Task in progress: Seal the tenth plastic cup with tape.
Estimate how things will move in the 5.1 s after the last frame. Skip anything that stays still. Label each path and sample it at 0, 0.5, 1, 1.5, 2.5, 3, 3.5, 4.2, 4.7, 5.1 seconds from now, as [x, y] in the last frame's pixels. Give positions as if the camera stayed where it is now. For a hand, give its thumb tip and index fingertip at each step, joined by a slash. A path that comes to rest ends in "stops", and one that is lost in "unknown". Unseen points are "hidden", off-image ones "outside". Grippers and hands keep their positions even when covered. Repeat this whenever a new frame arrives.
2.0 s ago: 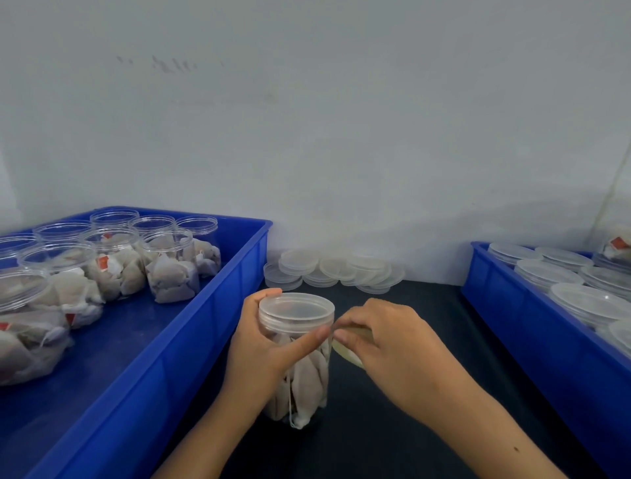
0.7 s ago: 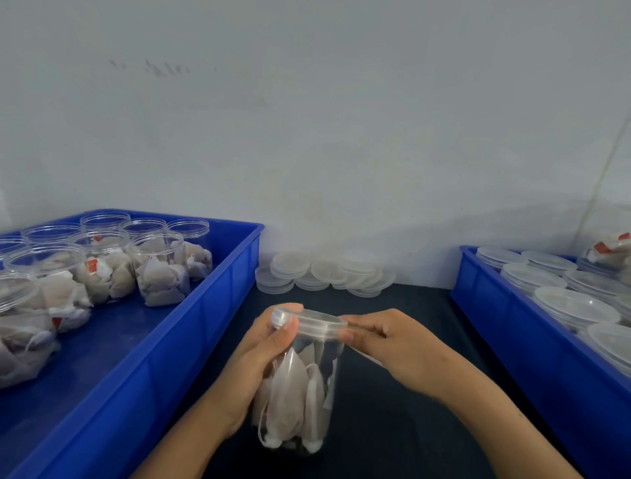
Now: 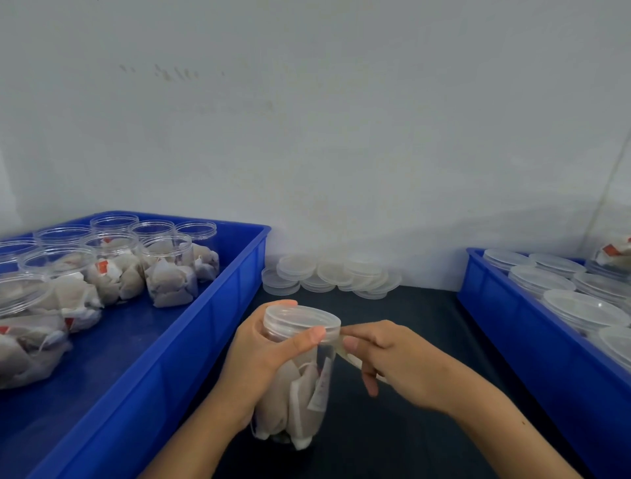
clear lidded cup of tea bags: [295, 376] [302, 383] [312, 384] [302, 379] [305, 378] [305, 377] [296, 372] [290, 350] stops
roll of clear tape: [363, 365] [364, 359] [361, 355] [354, 349] [360, 355] [362, 336] [365, 327] [355, 368] [361, 365] [358, 354]
left hand: [328, 332]/[301, 299] [329, 335]/[312, 294] [361, 342]/[274, 273] [336, 326]/[277, 302] [352, 345]/[300, 295] [353, 353]/[298, 297] [345, 343]/[290, 294] [349, 358]/[292, 292] [364, 365]/[301, 293] [354, 359]/[297, 291]
right hand: [341, 332]/[323, 345] [337, 327]/[328, 346] [351, 323]/[343, 352] [343, 319]/[321, 331] [353, 336]/[362, 375] [355, 331]/[356, 363] [361, 323]/[365, 352] [351, 354]/[366, 383] [350, 362]/[349, 383] [342, 347]/[354, 379]

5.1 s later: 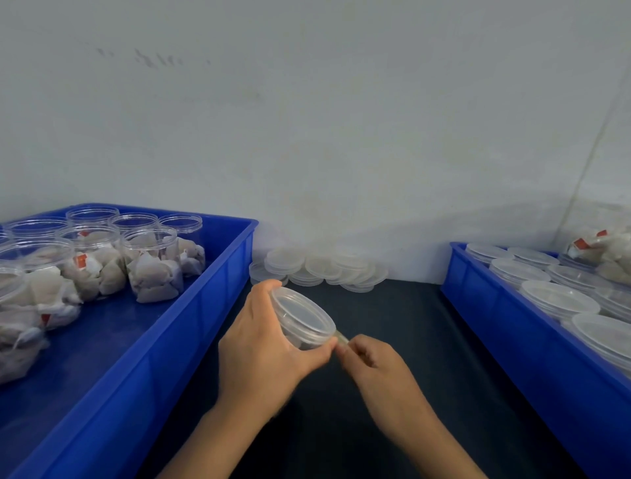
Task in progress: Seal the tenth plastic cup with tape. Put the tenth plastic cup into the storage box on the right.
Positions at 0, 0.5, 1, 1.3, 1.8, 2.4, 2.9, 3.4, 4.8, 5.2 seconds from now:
clear lidded cup of tea bags: [282, 344] [290, 346] [288, 344] [320, 358] [303, 357] [299, 358] [303, 358] [433, 315] outside hidden
roll of clear tape: [347, 345] [351, 342] [343, 330] [369, 328] [360, 342] [356, 353] stops
left hand: [346, 349]/[289, 283] [355, 350]/[290, 288] [345, 342]/[282, 286] [372, 353]/[312, 287] [343, 338]/[287, 287] [336, 339]/[283, 287] [345, 334]/[286, 282] [505, 289]/[407, 228] outside unknown
right hand: [333, 337]/[345, 369] [348, 350]/[348, 365] [348, 352]/[342, 356] [356, 334]/[347, 346] [333, 342]/[329, 356] [348, 312]/[322, 303] [328, 320]/[307, 305] [474, 265]/[425, 266] outside unknown

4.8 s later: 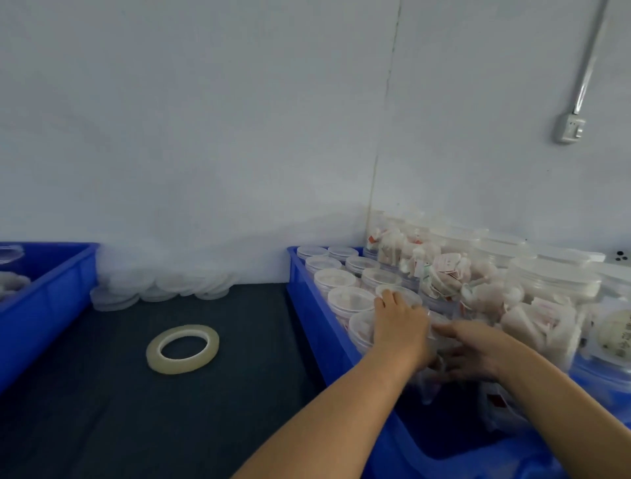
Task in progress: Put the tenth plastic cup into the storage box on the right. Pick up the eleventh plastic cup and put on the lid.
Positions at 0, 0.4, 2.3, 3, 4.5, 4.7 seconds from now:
clear plastic cup of tea bags: outside outside outside [120, 259] [100, 324] [100, 324]

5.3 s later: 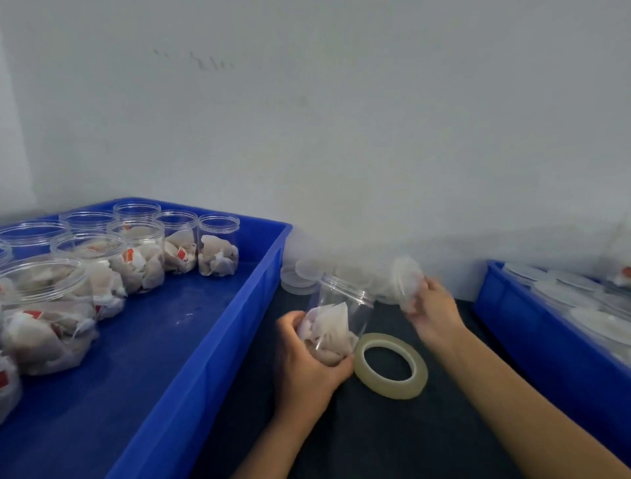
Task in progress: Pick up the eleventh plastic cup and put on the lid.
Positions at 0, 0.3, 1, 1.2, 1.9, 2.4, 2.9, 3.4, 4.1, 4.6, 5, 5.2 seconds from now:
clear plastic cup of tea bags: [334, 321] [385, 350] [385, 362] [361, 359] [354, 348] [350, 341] [358, 347] [341, 335] [347, 345] [370, 343] [333, 330] [333, 334]
translucent round plastic lid: [406, 281] [460, 369] [443, 342] [419, 348] [415, 345] [409, 336] [413, 344] [393, 326] [400, 342] [402, 326] [336, 297] [335, 299]
left hand: [360, 363]/[313, 319] [400, 401]/[364, 334] [393, 398]/[347, 329] [355, 349]/[317, 307] [346, 332]/[352, 328] [343, 338]/[338, 308] [361, 357]/[342, 316] [339, 335]/[335, 317] [348, 344]/[336, 318] [385, 389]/[354, 312] [357, 362]/[312, 318] [360, 365]/[316, 321]
right hand: [412, 286]/[406, 277] [467, 333]/[428, 353] [425, 305]/[398, 293] [404, 316]/[398, 291] [393, 341]/[384, 292] [393, 316]/[382, 283] [403, 310]/[379, 293] [393, 301]/[388, 266] [397, 323]/[377, 297] [381, 324]/[376, 281] [385, 362]/[383, 335] [376, 384]/[378, 373]

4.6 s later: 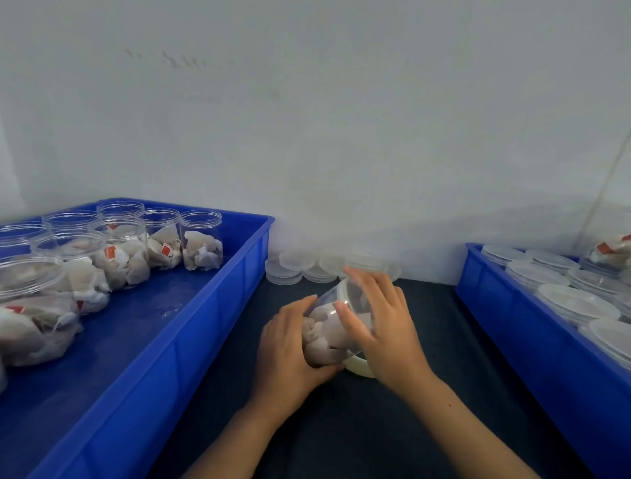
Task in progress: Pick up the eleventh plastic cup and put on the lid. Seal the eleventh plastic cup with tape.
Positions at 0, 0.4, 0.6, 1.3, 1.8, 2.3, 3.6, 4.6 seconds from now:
roll of clear tape: [363, 356] [360, 346] [365, 347] [381, 348] [388, 355] [384, 358] [395, 358] [385, 340]
clear plastic cup of tea bags: [335, 324] [306, 315] [306, 319] [319, 319] stops
translucent round plastic lid: [361, 305] [307, 283] [306, 285] [318, 288] stops
left hand: [352, 367]/[321, 296] [329, 344]/[287, 304] [332, 347]/[289, 307] [366, 357]/[360, 348] [363, 363]/[367, 348] [352, 358]/[360, 347] [362, 359]/[359, 364] [344, 332]/[340, 325]
right hand: [340, 304]/[341, 265] [356, 343]/[356, 318] [347, 364]/[351, 354] [374, 363]/[371, 374] [361, 375]/[368, 377] [358, 379]/[365, 379] [364, 369]/[373, 371] [375, 342]/[378, 361]

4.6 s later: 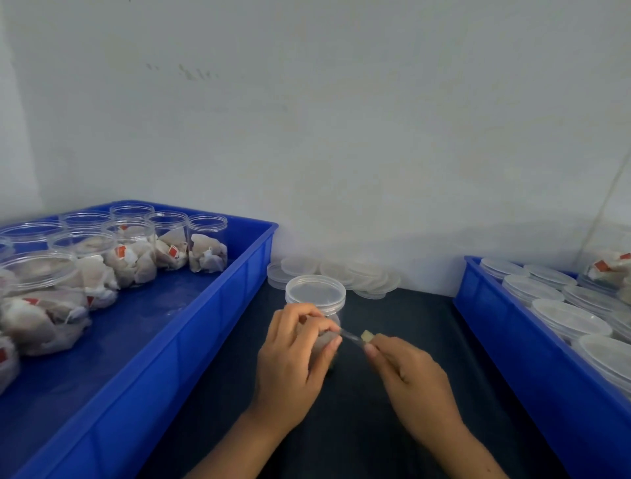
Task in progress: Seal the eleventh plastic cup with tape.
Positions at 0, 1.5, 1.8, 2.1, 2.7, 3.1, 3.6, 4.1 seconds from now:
roll of clear tape: [377, 346] [402, 365] [401, 371] [401, 371] [405, 373] [406, 374] [406, 371] hidden
clear plastic cup of tea bags: [314, 323] [329, 344] [326, 346] [327, 348] [329, 350] [331, 351] [327, 352] [321, 352]
translucent round plastic lid: [315, 292] [340, 300] [338, 301] [338, 302] [341, 303] [342, 303] [337, 304] [328, 304]
left hand: [337, 336]/[335, 329] [347, 329]/[339, 312] [353, 318]/[345, 322] [342, 311]/[341, 318] [335, 303]/[335, 312] [337, 306]/[334, 314] [331, 300]/[310, 298] [346, 316]/[323, 298]
right hand: [367, 347]/[370, 366] [359, 322]/[369, 351] [353, 318]/[369, 351] [350, 315]/[370, 353] [350, 313]/[375, 346] [352, 312]/[377, 345] [347, 311]/[355, 328] [348, 315]/[345, 322]

